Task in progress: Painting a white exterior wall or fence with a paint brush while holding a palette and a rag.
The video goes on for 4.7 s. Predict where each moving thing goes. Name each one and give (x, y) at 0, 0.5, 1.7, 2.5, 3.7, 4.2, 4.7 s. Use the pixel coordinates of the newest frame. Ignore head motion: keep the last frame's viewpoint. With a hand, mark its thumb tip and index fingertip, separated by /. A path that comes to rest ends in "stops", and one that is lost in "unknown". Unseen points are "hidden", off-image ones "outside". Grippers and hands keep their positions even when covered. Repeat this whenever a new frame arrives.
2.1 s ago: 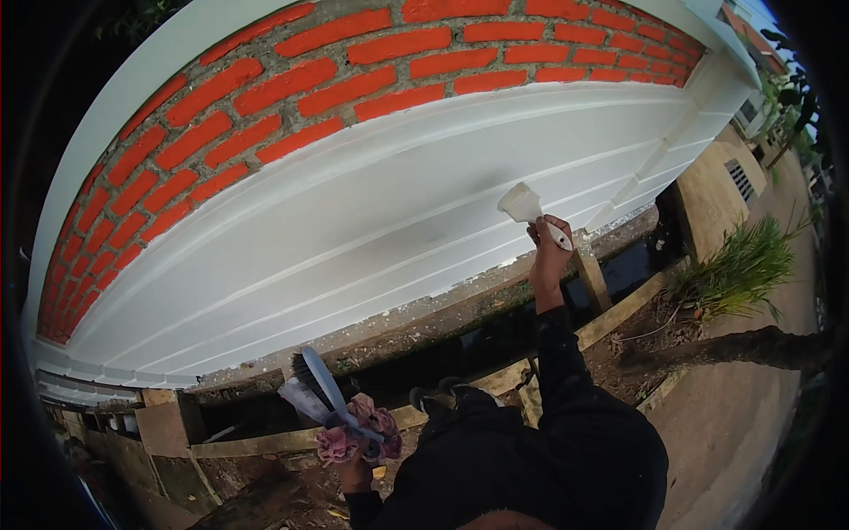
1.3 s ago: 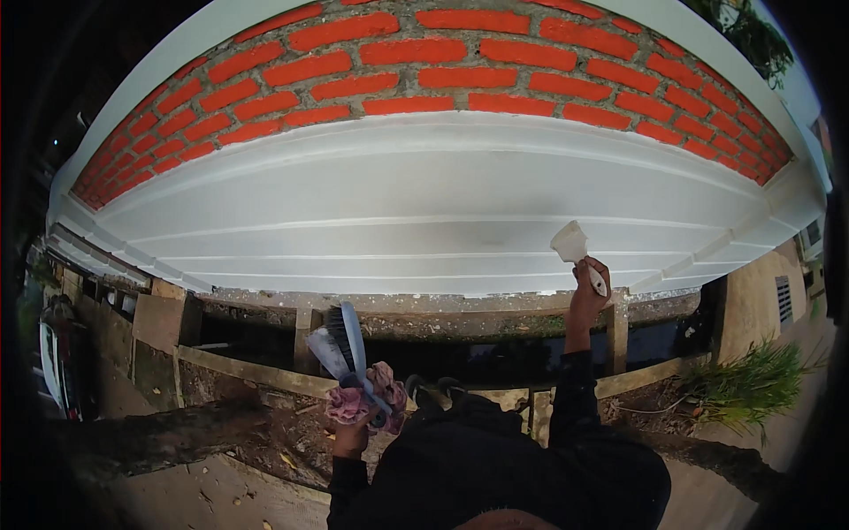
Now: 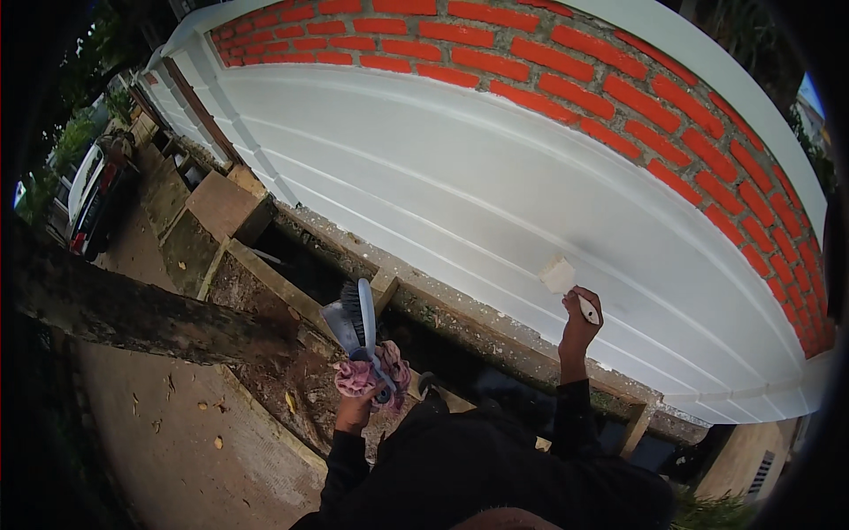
white paint brush: (568, 286) (575, 284) (614, 327) (606, 313) (390, 198) (332, 174) (276, 154)
bunch of scrub brush, scraper and pink rag: (366, 351) (363, 314) (419, 297) (424, 297) (260, 311) (220, 280) (181, 247)
left hand: (380, 386)/(372, 367) (374, 350)/(371, 330) (414, 329)/(416, 312) (418, 330)/(419, 313) (276, 323)/(268, 315) (234, 285)/(228, 281) (191, 253)/(186, 251)
right hand: (574, 295)/(577, 290) (583, 295)/(587, 292) (614, 332)/(616, 332) (607, 319)/(609, 318) (397, 197)/(400, 194) (337, 172)/(340, 170) (280, 153)/(283, 152)

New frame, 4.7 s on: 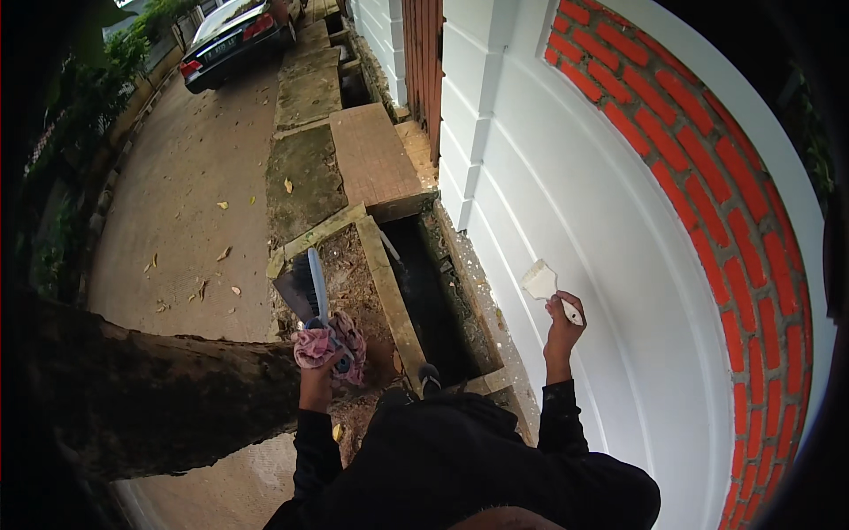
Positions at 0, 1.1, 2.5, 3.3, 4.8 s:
white paint brush: (549, 290) (592, 229) (528, 180) (547, 177) (496, 248)
bunch of scrub brush, scraper and pink rag: (321, 325) (326, 172) (381, 148) (370, 134) (402, 144)
left hand: (338, 356)/(327, 335) (324, 188)/(325, 188) (362, 161)/(371, 160) (357, 147)/(366, 146) (387, 152)/(392, 155)
right hand: (557, 299)/(560, 296) (576, 233)/(579, 225) (512, 186)/(511, 176) (537, 183)/(537, 177) (487, 250)/(487, 246)

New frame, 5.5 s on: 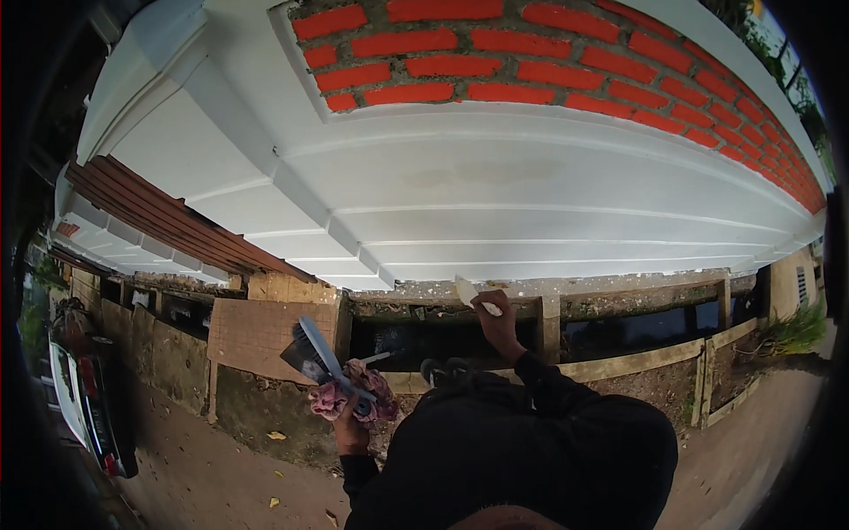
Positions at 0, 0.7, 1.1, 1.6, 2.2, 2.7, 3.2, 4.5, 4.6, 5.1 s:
white paint brush: (475, 297) (520, 242) (442, 231) (258, 256) (225, 259) (167, 273) (150, 286) (101, 297) (99, 295) (98, 284)
bunch of scrub brush, scraper and pink rag: (337, 376) (331, 416) (319, 417) (244, 416) (203, 405) (167, 365) (150, 363) (104, 351) (100, 346) (88, 325)
left hand: (351, 400)/(347, 390) (348, 431)/(341, 423) (344, 431)/(341, 423) (261, 423)/(255, 416) (215, 408)/(212, 405) (175, 361)/(174, 363) (155, 360)/(155, 361) (106, 348)/(107, 349) (102, 345)/(103, 346) (90, 326)/(90, 326)
right hand: (477, 305)/(477, 302) (532, 243)/(534, 239) (460, 227)/(461, 220) (265, 251)/(268, 243) (223, 248)/(230, 247) (164, 266)/(167, 267) (147, 281)/(150, 281) (100, 296)/(101, 294) (98, 294)/(99, 291) (97, 283)/(98, 281)

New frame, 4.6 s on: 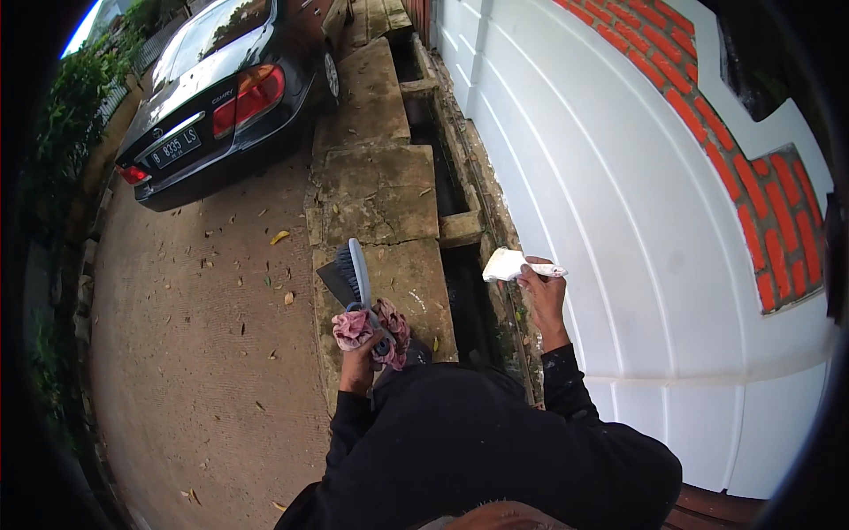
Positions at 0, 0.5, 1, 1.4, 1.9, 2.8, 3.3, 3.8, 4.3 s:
white paint brush: (519, 268) (512, 186) (457, 84) (446, 58) (442, 38) (414, 3) outside outside outside
bunch of scrub brush, scraper and pink rag: (362, 309) (375, 160) (353, 102) (346, 71) (362, 28) (348, 12) outside outside outside
left hand: (380, 339)/(373, 326) (380, 186)/(378, 175) (360, 113)/(357, 110) (350, 79)/(349, 79) (363, 34)/(364, 34) (349, 14)/(349, 15) outside outside outside
right hand: (525, 268)/(528, 260) (516, 184)/(521, 182) (458, 84)/(461, 83) (448, 57)/(450, 57) (445, 36)/(448, 37) (414, 1)/(415, 5) (419, 3)/(426, 2) outside outside

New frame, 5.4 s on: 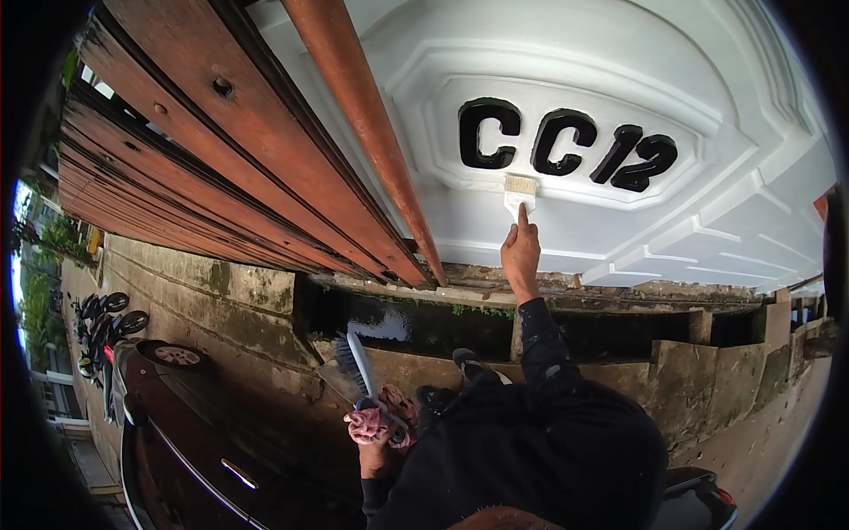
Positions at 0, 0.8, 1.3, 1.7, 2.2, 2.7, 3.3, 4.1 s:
white paint brush: (521, 200) (514, 200) (500, 212) (493, 219) (470, 194) (470, 222) (461, 216) (471, 196)
right hand: (515, 228)/(526, 205) (506, 234)/(518, 204) (498, 250)/(506, 217) (492, 252)/(498, 219) (466, 222)/(471, 195) (471, 251)/(476, 222) (463, 243)/(471, 218) (469, 214)/(464, 215)

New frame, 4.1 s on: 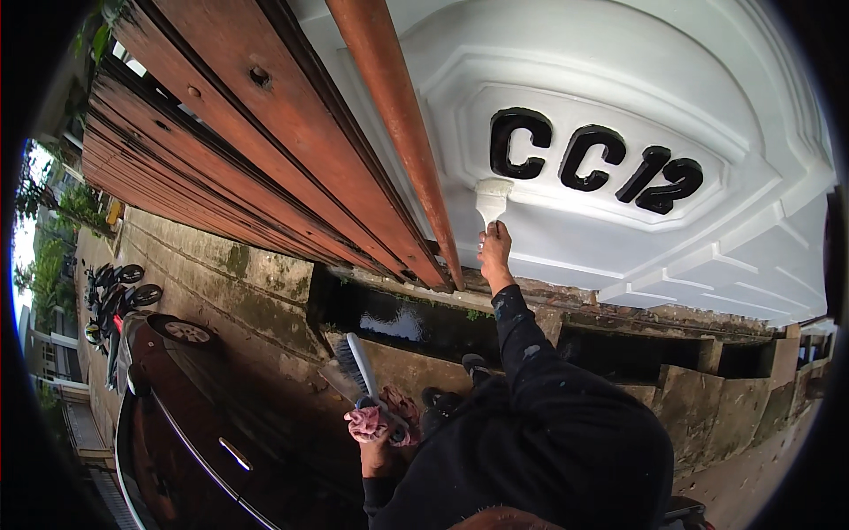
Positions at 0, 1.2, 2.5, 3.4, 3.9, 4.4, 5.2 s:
right hand: (489, 223)/(485, 224) (478, 234)/(496, 204) (507, 207)/(503, 208) (482, 231)/(497, 201) (489, 243)/(500, 230) (491, 221)/(483, 225) (498, 240)/(490, 238)

